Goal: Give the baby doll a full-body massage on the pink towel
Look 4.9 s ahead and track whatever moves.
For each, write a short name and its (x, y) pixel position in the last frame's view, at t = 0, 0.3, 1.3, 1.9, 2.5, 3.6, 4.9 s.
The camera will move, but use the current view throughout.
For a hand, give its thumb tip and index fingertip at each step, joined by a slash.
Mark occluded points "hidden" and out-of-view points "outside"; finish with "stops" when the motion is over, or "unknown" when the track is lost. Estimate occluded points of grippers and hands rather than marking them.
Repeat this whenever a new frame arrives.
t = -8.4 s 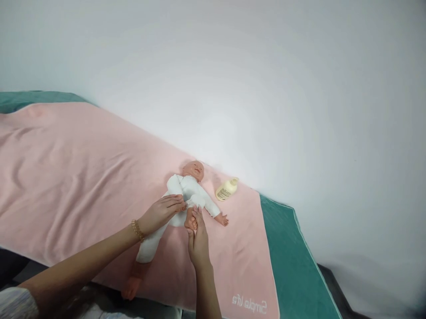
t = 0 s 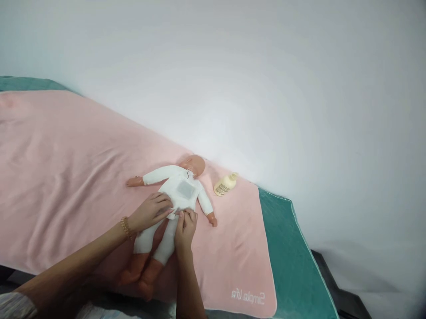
left hand: (172, 210)/(173, 209) (174, 209)/(176, 208) (174, 202)/(177, 202) (178, 195)/(179, 197) (185, 184)/(186, 186) (184, 186)/(187, 181) (170, 207)/(171, 211)
right hand: (183, 212)/(175, 212) (184, 208)/(178, 207) (184, 207)/(180, 203) (189, 199)/(183, 198) (190, 185)/(184, 187) (187, 185)/(187, 179) (182, 216)/(174, 214)

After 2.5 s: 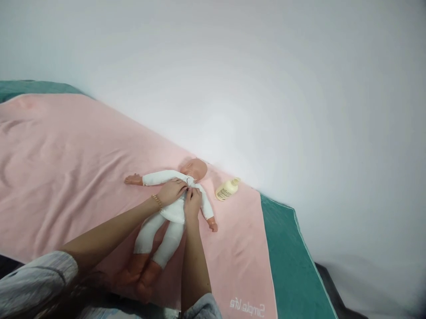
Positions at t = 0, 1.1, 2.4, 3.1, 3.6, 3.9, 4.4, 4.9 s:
left hand: (187, 187)/(188, 189) (185, 189)/(189, 184) (172, 209)/(172, 214) (172, 206)/(175, 205) (175, 207)/(177, 205) (176, 204)/(179, 200) (183, 187)/(179, 189) (184, 184)/(184, 187)
right hand: (192, 188)/(185, 190) (189, 189)/(189, 183) (183, 219)/(175, 217) (184, 212)/(179, 209) (183, 210)/(178, 207) (185, 206)/(181, 202) (194, 192)/(191, 188) (189, 189)/(185, 188)

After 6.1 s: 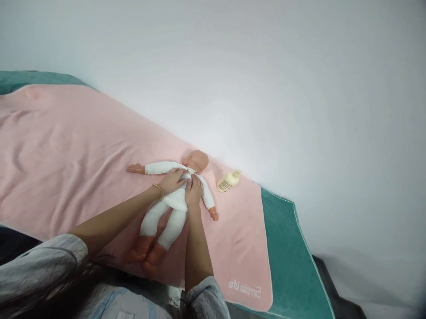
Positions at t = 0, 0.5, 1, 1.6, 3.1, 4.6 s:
left hand: (187, 178)/(188, 173) (169, 198)/(172, 201) (176, 202)/(175, 205) (178, 198)/(178, 198) (182, 183)/(182, 187) (186, 178)/(191, 173)
right hand: (191, 179)/(191, 173) (186, 207)/(179, 203) (185, 204)/(178, 206) (186, 200)/(179, 199) (194, 188)/(187, 190) (190, 180)/(190, 174)

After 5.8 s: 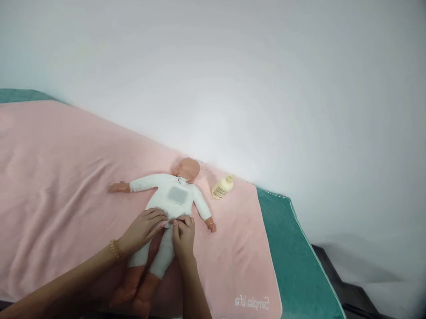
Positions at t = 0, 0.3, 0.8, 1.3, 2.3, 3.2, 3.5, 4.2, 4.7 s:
left hand: (165, 222)/(171, 220) (163, 217)/(170, 214) (165, 215)/(169, 214) (168, 213)/(171, 210) (175, 192)/(176, 191) (179, 190)/(180, 187) (178, 189)/(180, 186) (170, 192)/(174, 189) (162, 214)/(164, 218)
right hand: (177, 221)/(169, 223) (180, 218)/(172, 217) (180, 216)/(172, 216) (177, 212)/(171, 211) (185, 191)/(182, 189) (180, 191)/(179, 187) (183, 188)/(180, 185) (188, 196)/(184, 191) (178, 218)/(169, 219)

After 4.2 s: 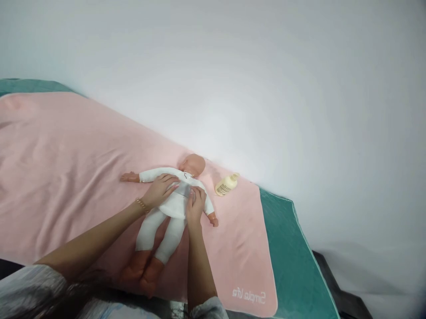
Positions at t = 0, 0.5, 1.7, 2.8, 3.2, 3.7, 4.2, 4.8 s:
left hand: (178, 185)/(181, 183) (169, 204)/(171, 209) (172, 199)/(177, 199) (180, 183)/(183, 183) (185, 183)/(185, 184) (187, 184)/(188, 182) (186, 182)/(187, 179) (175, 194)/(179, 192)
right hand: (193, 191)/(190, 185) (183, 210)/(175, 211) (186, 204)/(181, 201) (196, 187)/(190, 186) (190, 184)/(186, 185) (189, 184)/(186, 181) (187, 183)/(187, 179) (193, 200)/(190, 193)

